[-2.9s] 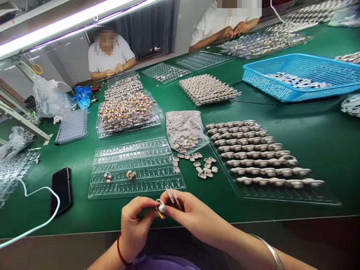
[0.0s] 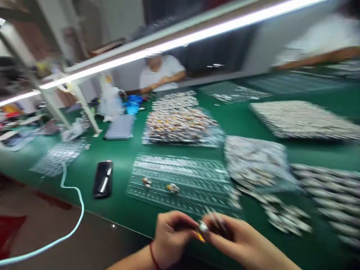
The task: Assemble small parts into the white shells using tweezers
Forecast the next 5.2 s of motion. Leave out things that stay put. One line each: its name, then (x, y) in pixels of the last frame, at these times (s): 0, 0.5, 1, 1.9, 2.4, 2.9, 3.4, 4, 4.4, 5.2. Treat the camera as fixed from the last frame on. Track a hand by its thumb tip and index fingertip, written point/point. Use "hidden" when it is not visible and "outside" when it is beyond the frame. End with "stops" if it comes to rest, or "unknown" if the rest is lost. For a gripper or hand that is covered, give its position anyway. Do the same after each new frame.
white-tipped metal tweezers: (217, 222) (223, 229) (234, 239) (209, 228) (210, 228) (203, 226) (202, 227) (213, 235) outside outside
white ear-hook earbud shell: (202, 228) (202, 227) (213, 238) (199, 230) (200, 229) (200, 230) (200, 231) (197, 235) (207, 248) (228, 263)
left hand: (212, 241)/(203, 236) (203, 233)/(201, 228) (229, 262)/(215, 235) (198, 227)/(202, 228) (200, 228)/(204, 228) (198, 229)/(202, 229) (197, 227)/(201, 228) (194, 231)/(195, 228) (206, 249)/(198, 227) (221, 260)/(210, 250)
right hand: (196, 236)/(204, 243) (210, 230)/(214, 239) (222, 239)/(219, 240) (243, 243)/(211, 228) (234, 245)/(212, 231) (227, 242)/(214, 240) (222, 246)/(211, 238) (246, 249)/(213, 229) (222, 247)/(207, 250) (236, 259)/(229, 266)

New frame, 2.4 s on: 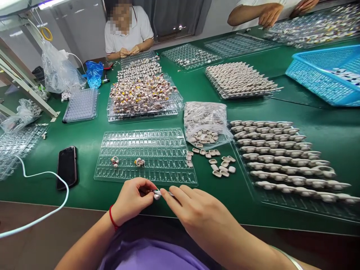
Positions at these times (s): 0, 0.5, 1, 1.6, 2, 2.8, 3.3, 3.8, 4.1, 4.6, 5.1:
white-tipped metal tweezers: (163, 193) (158, 193) (158, 193) (165, 198) (180, 228) (199, 235) (195, 244) (197, 245) (203, 238) (196, 238) (188, 210)
white ear-hook earbud shell: (157, 195) (157, 195) (157, 196) (155, 201) (161, 211) (174, 221) (173, 224) (174, 229) (175, 226) (173, 224) (165, 213)
left hand: (157, 194)/(160, 193) (156, 195)/(159, 194) (155, 194)/(158, 193) (153, 199)/(153, 196) (160, 212)/(154, 195) (169, 222)/(162, 213) (171, 225)/(157, 209) (173, 229)/(158, 207) (174, 229)/(160, 205) (174, 227)/(160, 205) (166, 213)/(166, 209)
right hand: (180, 201)/(165, 195) (175, 201)/(166, 201) (172, 205)/(165, 200) (188, 201)/(165, 193) (171, 205)/(161, 213) (180, 215)/(175, 223) (179, 216)/(171, 225) (178, 221)/(172, 232) (178, 219)/(173, 229) (176, 217)/(169, 224) (174, 213)/(171, 205)

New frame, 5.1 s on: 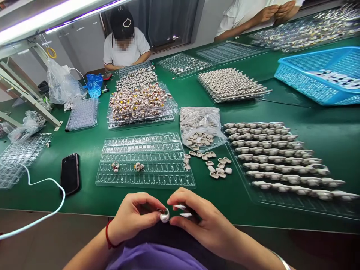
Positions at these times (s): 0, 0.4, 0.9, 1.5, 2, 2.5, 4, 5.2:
white-tipped metal tweezers: (186, 211) (169, 210) (169, 207) (165, 205) (194, 154) (187, 158) (188, 163) (204, 208)
white ear-hook earbud shell: (164, 216) (155, 206) (157, 206) (155, 204) (154, 199) (163, 197) (159, 190) (162, 202)
left hand: (165, 215)/(165, 211) (158, 209)/(155, 203) (158, 209)/(155, 205) (158, 205)/(153, 201) (155, 200)/(152, 199) (155, 197)/(166, 201) (151, 189)/(161, 193) (169, 205)/(161, 199)
right hand: (173, 215)/(169, 208) (178, 214)/(165, 205) (178, 213)/(164, 203) (178, 213)/(165, 204) (188, 157)/(184, 156) (190, 158)/(177, 157) (184, 164)/(180, 163) (181, 203)/(175, 198)

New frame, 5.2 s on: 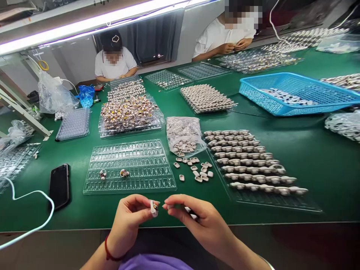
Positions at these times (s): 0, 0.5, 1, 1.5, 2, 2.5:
white-tipped metal tweezers: (191, 213) (195, 219) (194, 217) (190, 214) (191, 214) (190, 217)
white ear-hook earbud shell: (154, 209) (162, 217) (164, 213) (165, 212) (164, 214) (162, 214)
small white cover cap: (165, 206) (167, 216) (165, 218) (162, 214) (161, 216) (160, 217)
left hand: (159, 212)/(152, 207) (166, 221)/(159, 214) (166, 220)/(162, 210) (165, 219)/(161, 211) (162, 220)/(160, 214) (162, 219)/(161, 219)
right hand: (171, 209)/(165, 205) (169, 218)/(165, 214) (167, 214)/(165, 213) (165, 215)/(163, 217) (163, 218)/(160, 219) (158, 222)/(165, 229)

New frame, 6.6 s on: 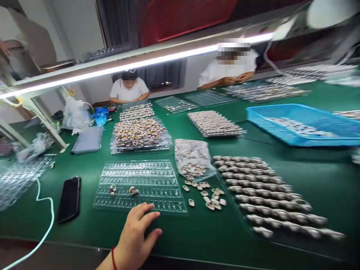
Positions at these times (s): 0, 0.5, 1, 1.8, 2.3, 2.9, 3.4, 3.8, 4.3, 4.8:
white-tipped metal tweezers: hidden hidden (197, 252) (199, 241) (197, 251) (200, 249) (203, 252) (205, 257) (207, 267) (194, 235)
white ear-hook earbud shell: (134, 191) (135, 194) (147, 200) (170, 227) (169, 232) (168, 232) (169, 235) (171, 238) (171, 245) (164, 225)
left hand: (155, 226)/(159, 213) (132, 193)/(134, 191) (148, 205)/(145, 208) (154, 224)/(156, 219) (164, 230)/(164, 235) (165, 235)/(165, 231) (167, 237)/(167, 232) (169, 241)/(170, 236) (168, 246)/(173, 246) (164, 229)/(167, 225)

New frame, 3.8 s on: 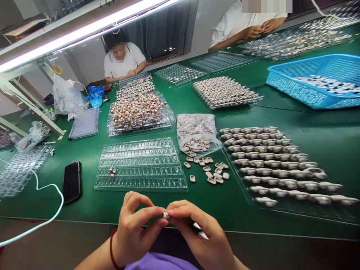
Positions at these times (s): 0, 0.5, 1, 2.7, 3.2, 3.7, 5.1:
white-tipped metal tweezers: (200, 230) (202, 240) (190, 211) hidden hidden (178, 200) (179, 202)
white ear-hook earbud shell: (166, 215) (166, 222) (160, 203) hidden hidden (166, 216) (164, 214)
left hand: (164, 218)/(166, 212) (164, 222)/(168, 222) (160, 206)/(163, 202) unknown
right hand: (173, 216)/(169, 219) (172, 221)/(168, 229) (167, 201)/(161, 203) unknown

